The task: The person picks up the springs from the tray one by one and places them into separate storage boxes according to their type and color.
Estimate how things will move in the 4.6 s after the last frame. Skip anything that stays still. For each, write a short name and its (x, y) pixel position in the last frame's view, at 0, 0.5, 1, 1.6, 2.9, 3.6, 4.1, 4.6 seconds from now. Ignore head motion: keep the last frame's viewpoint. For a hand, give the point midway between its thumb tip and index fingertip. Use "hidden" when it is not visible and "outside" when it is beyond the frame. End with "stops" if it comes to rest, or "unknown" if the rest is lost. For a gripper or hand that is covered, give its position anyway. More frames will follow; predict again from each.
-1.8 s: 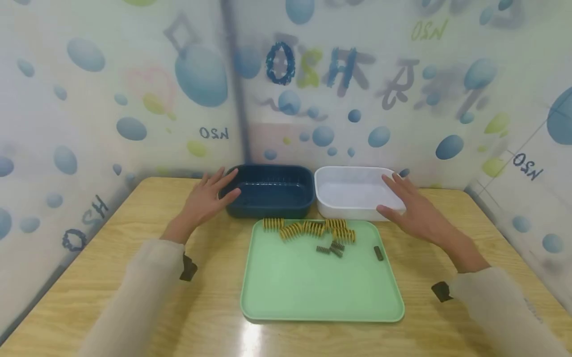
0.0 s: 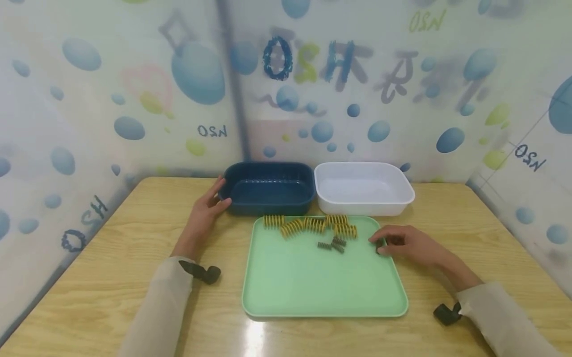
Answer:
small dark gray spring: (379, 246) (376, 245) (374, 243) (373, 244) (372, 209) (363, 189) (352, 183) (346, 178)
right hand: (371, 246) (370, 245) (369, 244) (369, 245) (371, 212) (360, 191) (349, 184) (342, 180)

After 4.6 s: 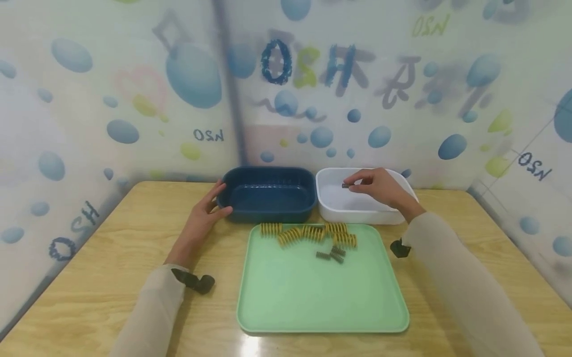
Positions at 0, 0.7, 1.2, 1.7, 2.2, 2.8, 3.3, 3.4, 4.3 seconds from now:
small dark gray spring: (346, 185) (336, 184) (332, 185) (332, 190) (332, 193) (330, 189) stops
right hand: (342, 186) (333, 186) (331, 187) (329, 194) (330, 195) (335, 186) (344, 189) (346, 193) (347, 225)

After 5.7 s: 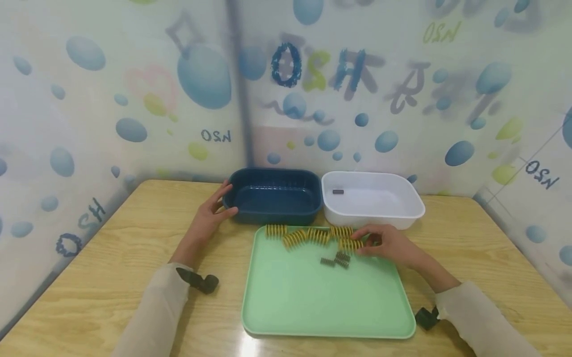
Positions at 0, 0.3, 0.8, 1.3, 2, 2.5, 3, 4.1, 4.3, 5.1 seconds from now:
large yellow spring: (350, 245) (351, 246) (351, 246) (352, 244) (346, 224) (328, 206) (311, 203) (267, 200) (262, 200) (250, 204)
right hand: (350, 247) (348, 249) (348, 249) (349, 248) (346, 228) (325, 210) (307, 205) (262, 201) (258, 201) (247, 205)

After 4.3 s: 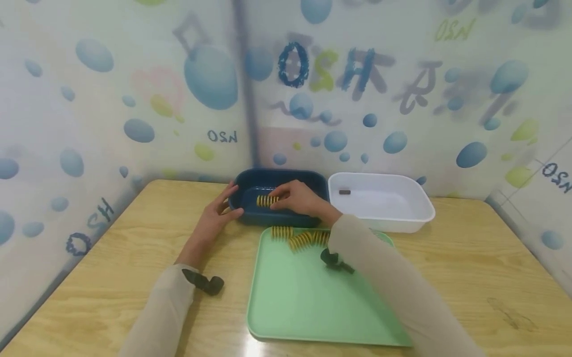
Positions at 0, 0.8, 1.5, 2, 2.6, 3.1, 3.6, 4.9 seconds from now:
large yellow spring: (268, 201) (256, 206) (255, 205) (253, 202) (253, 198) (253, 198) (250, 199) (252, 193)
right hand: (264, 202) (253, 206) (252, 206) (251, 201) (258, 196) (262, 194) (247, 192) (283, 178)

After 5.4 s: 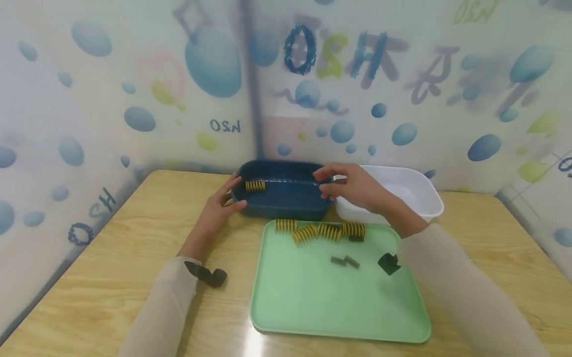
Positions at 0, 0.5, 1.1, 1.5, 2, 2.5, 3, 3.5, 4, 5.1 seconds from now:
small dark gray spring: (352, 262) (352, 262) (352, 262) (352, 262) (352, 262) (352, 262) (352, 262) (354, 257) (362, 243) (369, 207)
right hand: (313, 182) (336, 211) (354, 242) (351, 261) (348, 261) (347, 263) (350, 265) (351, 260) (359, 247) (367, 212)

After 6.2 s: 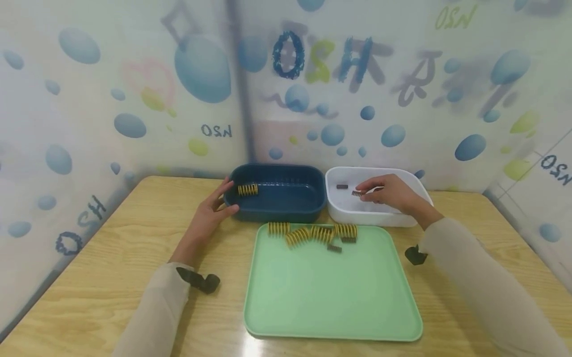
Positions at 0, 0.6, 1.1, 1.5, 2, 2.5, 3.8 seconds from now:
right hand: (355, 195) (355, 195) (354, 197) (353, 196) (353, 193) (352, 192) (370, 197)

